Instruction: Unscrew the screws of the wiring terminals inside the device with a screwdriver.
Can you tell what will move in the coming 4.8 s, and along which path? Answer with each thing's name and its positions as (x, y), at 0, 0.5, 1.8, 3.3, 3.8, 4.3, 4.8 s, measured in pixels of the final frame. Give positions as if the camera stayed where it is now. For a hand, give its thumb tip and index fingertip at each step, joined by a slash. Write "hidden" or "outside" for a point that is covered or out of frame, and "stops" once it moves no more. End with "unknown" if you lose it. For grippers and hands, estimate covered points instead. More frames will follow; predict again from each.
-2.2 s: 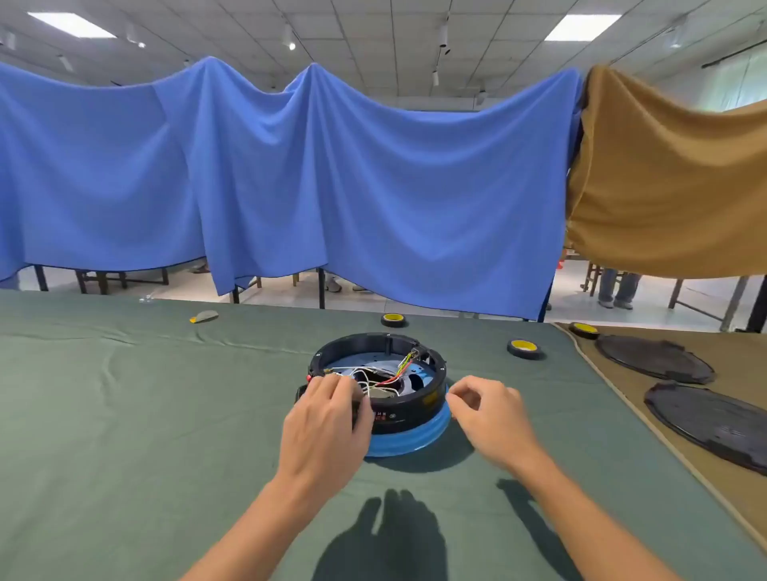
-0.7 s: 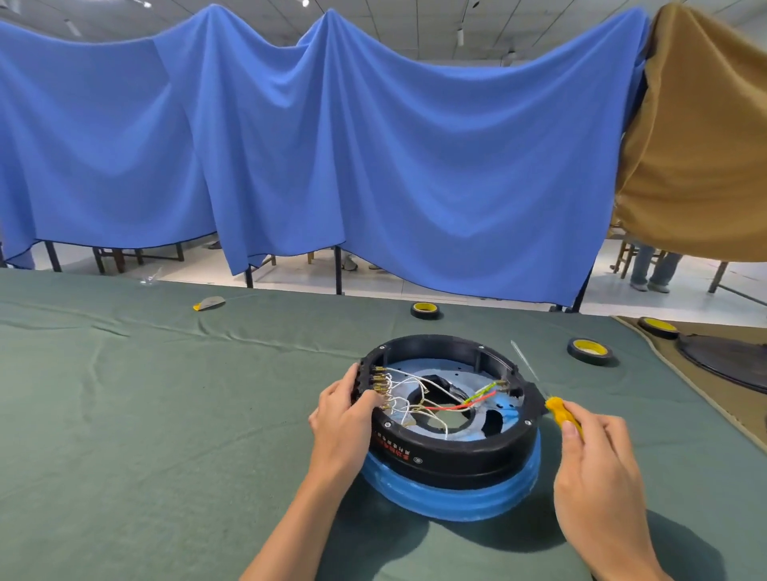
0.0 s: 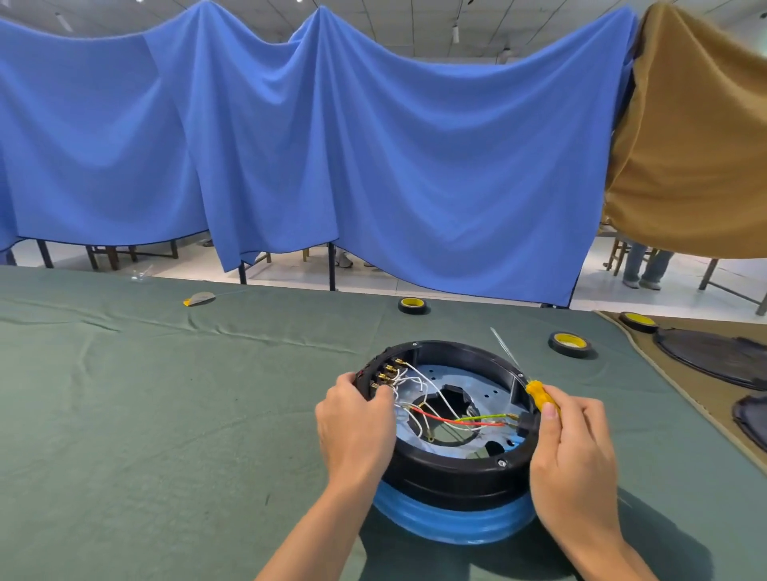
round black and blue appliance: (448, 437) (457, 438) (456, 462) (448, 482) stops
yellow-handled screwdriver: (532, 386) (556, 372) (536, 372) (541, 357) (534, 357) (527, 351) (526, 346)
left hand: (380, 384)/(369, 381) (416, 387)/(377, 356) (428, 356)/(419, 369) (464, 362)/(470, 367) (478, 362)/(478, 373) (474, 360)/(472, 372) (475, 360)/(472, 368)
right hand: (549, 403)/(540, 386) (578, 387)/(561, 377) (559, 376)/(536, 380) (570, 323)/(567, 349) (557, 323)/(556, 344) (543, 314)/(551, 335) (541, 319)/(545, 333)

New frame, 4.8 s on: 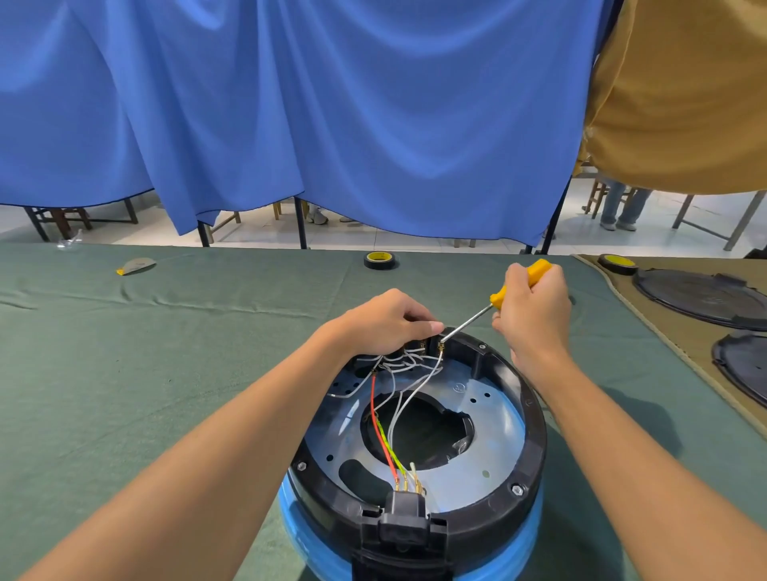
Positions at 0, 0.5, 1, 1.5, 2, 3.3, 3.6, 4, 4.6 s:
yellow-handled screwdriver: (497, 301) (500, 319) (481, 288) (499, 301) (507, 315) (507, 319) (489, 295) (498, 300) (507, 317)
right hand: (514, 268)/(519, 285) (516, 278)/(527, 301) (491, 254)/(504, 266) (517, 264)/(527, 282) (533, 273)/(534, 298) (532, 285)/(529, 303) (501, 269)/(506, 277) (513, 276)/(514, 282) (536, 281)/(533, 298)

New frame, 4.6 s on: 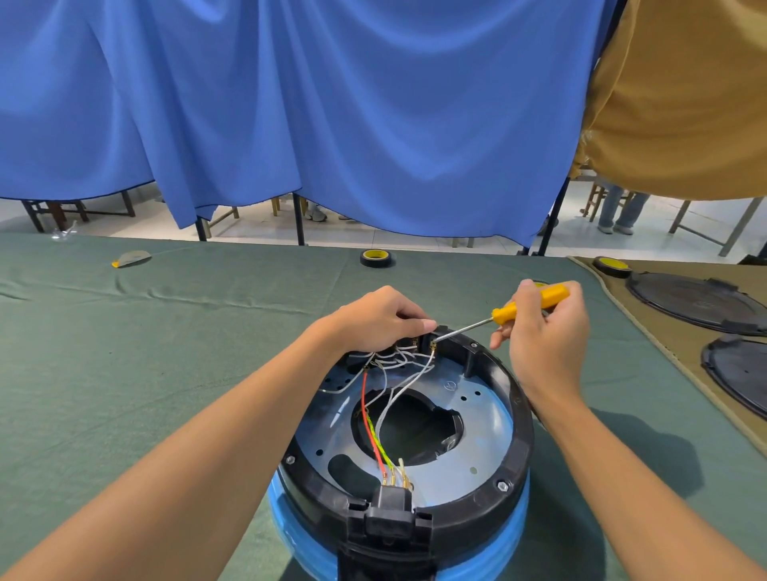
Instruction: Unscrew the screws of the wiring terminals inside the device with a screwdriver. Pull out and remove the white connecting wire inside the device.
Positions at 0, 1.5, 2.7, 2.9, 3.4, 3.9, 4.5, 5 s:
round black and blue appliance: (401, 454) (403, 461) (421, 469) (420, 462) (420, 462) (417, 465) (408, 463) (403, 473)
yellow-handled screwdriver: (499, 316) (508, 350) (556, 310) (564, 287) (582, 305) (601, 358) (607, 361) (552, 339)
white connecting wire: (394, 398) (394, 398) (447, 356) (489, 321) (534, 318) (580, 386) (586, 391) (596, 392)
left hand: (434, 318)/(433, 326) (441, 310)/(425, 310) (473, 327)/(466, 338) (506, 289)/(500, 296) (517, 278)/(507, 287) (485, 336)/(454, 339) (428, 314)/(424, 310) (404, 328)/(409, 324)
right hand: (529, 281)/(525, 298) (513, 347)/(530, 353) (561, 320)/(543, 304) (578, 286)/(542, 273) (523, 318)/(565, 316) (570, 389)/(587, 383) (574, 376)/(597, 384) (526, 334)/(532, 351)

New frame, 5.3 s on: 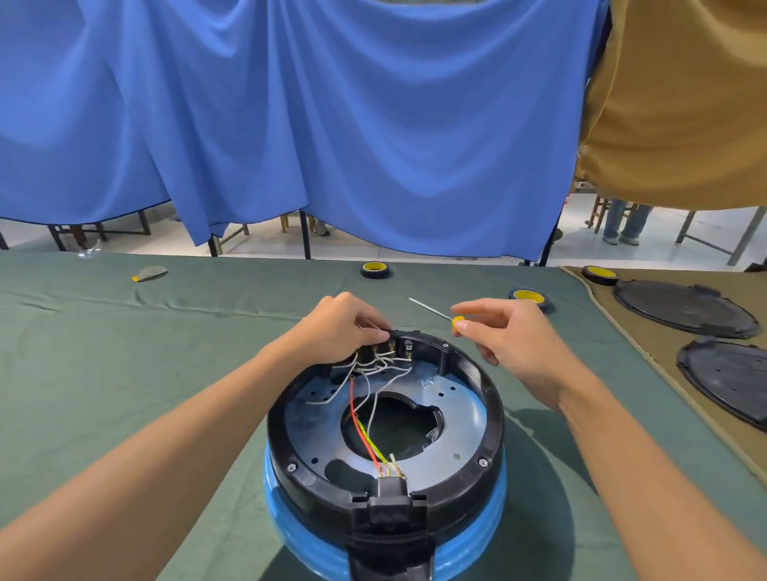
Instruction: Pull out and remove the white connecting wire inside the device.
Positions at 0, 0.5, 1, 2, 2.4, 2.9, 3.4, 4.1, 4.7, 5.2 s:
round black and blue appliance: (386, 453) (386, 442) (379, 443) (373, 444) stops
yellow-handled screwdriver: (458, 322) (448, 310) (442, 312) (443, 309) (437, 301) (437, 298) (436, 305) (438, 307) (440, 317) (419, 312)
white connecting wire: (538, 376) (502, 364) stops
right hand: (457, 322)/(449, 313) (455, 280)/(467, 290) (451, 278)/(464, 288) (449, 272)/(462, 279) (446, 264)/(453, 264) (444, 260)/(453, 262) (447, 264)/(460, 270) (444, 268)/(463, 276) (445, 286)/(469, 301) (423, 285)/(436, 288)

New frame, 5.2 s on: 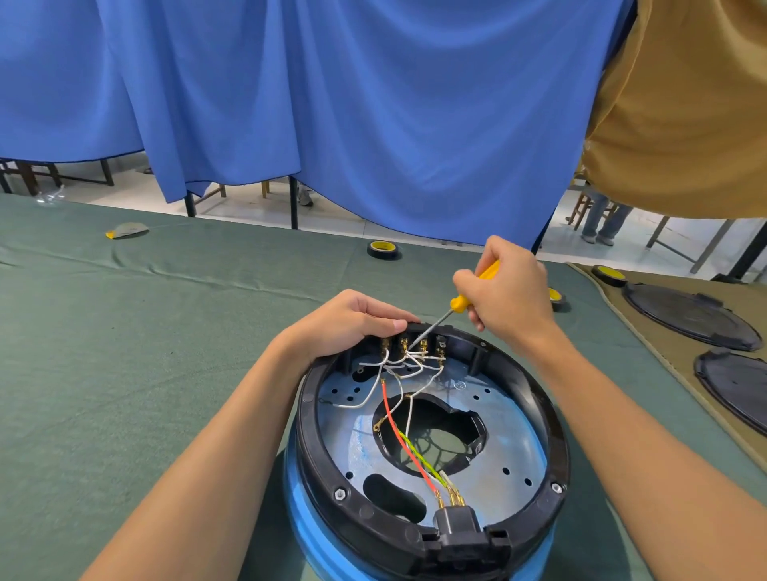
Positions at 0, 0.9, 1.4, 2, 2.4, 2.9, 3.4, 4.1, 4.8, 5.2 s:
yellow-handled screwdriver: (459, 304) (487, 310) (456, 289) (477, 295) (442, 288) (471, 284) (468, 303) (448, 284) (468, 306) (440, 282)
right hand: (464, 275)/(483, 279) (498, 284)/(518, 293) (456, 271)/(467, 265) (482, 275)/(495, 273) (436, 277)/(447, 264) (477, 243)/(493, 250) (480, 262)/(493, 280) (450, 261)/(466, 260) (479, 270)/(496, 287) (442, 266)/(454, 259)

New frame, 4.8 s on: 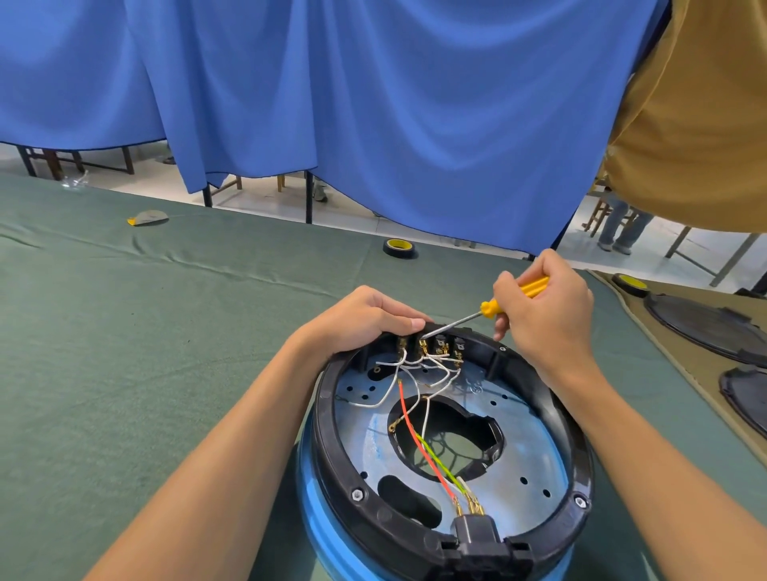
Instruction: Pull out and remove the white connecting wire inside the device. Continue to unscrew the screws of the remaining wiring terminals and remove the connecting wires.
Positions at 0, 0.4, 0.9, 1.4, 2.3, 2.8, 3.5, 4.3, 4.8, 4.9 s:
yellow-handled screwdriver: (489, 309) (460, 284) (458, 290) (540, 328) (597, 285) (630, 309) (622, 362) (507, 314) (475, 293) (476, 300)
white connecting wire: (437, 363) (437, 363) (437, 363) (437, 363) (556, 306) (606, 336) (614, 385) (629, 391) stops
left hand: (419, 324)/(429, 322) (419, 326)/(430, 323) (418, 328)/(438, 325) (453, 332)/(472, 327) (555, 303)/(554, 306) (562, 318)/(536, 326) (536, 331)/(478, 334) (398, 320)/(415, 326) (400, 315)/(416, 316) (400, 313)/(415, 313)
right hand: (502, 272)/(519, 291) (463, 267)/(476, 260) (451, 273)/(467, 268) (556, 317)/(538, 326) (585, 287)/(580, 308) (598, 342)/(621, 343) (639, 390)/(643, 390) (495, 312)/(544, 342) (474, 283)/(484, 296) (476, 289)/(494, 304)

